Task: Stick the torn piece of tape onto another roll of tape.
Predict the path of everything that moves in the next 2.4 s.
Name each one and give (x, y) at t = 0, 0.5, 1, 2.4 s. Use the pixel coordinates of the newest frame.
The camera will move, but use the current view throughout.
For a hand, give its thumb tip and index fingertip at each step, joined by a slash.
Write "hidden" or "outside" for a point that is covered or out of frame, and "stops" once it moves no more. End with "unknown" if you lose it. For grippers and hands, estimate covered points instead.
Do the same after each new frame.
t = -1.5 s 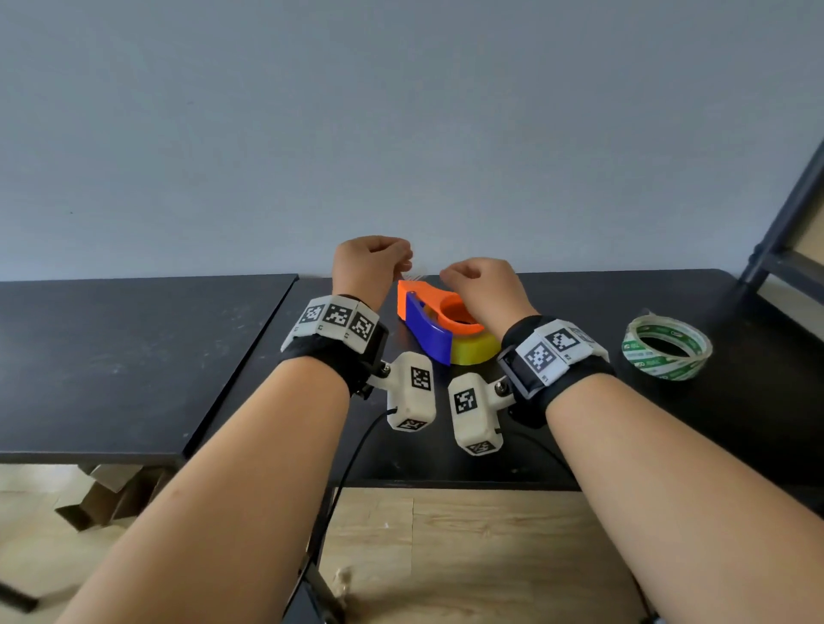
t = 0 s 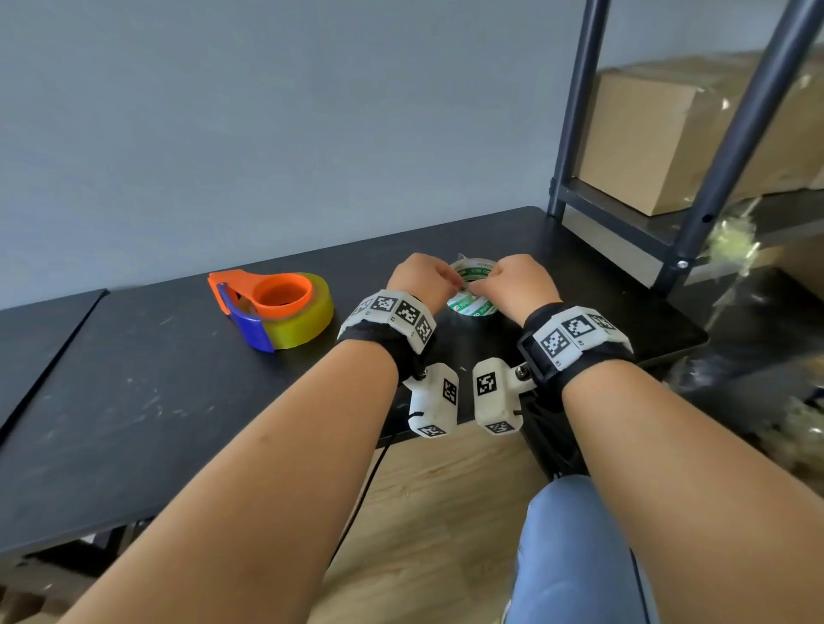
orange and blue tape dispenser with yellow tape: (273, 310) (273, 310) (273, 310) (261, 290)
green and white tape roll: (474, 287) (473, 289) (436, 283) (344, 278)
left hand: (455, 283)/(468, 285) (453, 286)/(460, 283) (391, 272)/(403, 264) (277, 309)/(283, 315)
right hand: (464, 283)/(484, 287) (470, 291)/(472, 290) (443, 285)/(444, 285) (366, 280)/(360, 278)

